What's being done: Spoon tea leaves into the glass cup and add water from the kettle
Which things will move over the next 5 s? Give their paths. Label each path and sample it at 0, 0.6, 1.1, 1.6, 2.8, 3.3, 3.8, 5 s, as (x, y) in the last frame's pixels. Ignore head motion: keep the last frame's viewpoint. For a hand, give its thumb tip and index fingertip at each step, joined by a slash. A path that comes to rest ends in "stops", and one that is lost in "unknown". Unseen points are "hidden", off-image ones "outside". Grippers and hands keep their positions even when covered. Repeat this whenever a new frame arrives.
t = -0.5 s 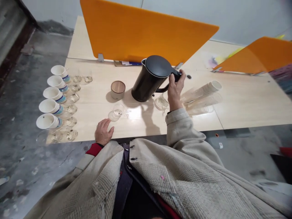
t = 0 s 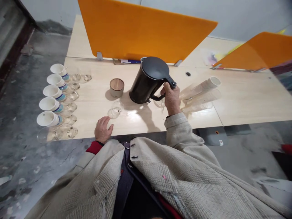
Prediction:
black electric kettle: (148, 80) (156, 105) (149, 114) (143, 112) (149, 100) (147, 82) (148, 80) (145, 74)
left hand: (112, 124)/(111, 118) (138, 131)/(132, 111) (147, 134)/(141, 120) (144, 130)/(138, 117) (141, 125)/(133, 107) (121, 130)/(119, 118) (112, 121)/(109, 113) (109, 118)/(108, 111)
right hand: (164, 80)/(165, 90) (172, 114)/(176, 122) (165, 116)/(178, 123) (150, 107)/(162, 112) (168, 100)/(172, 108) (171, 77)/(168, 88) (174, 71)/(168, 82) unknown

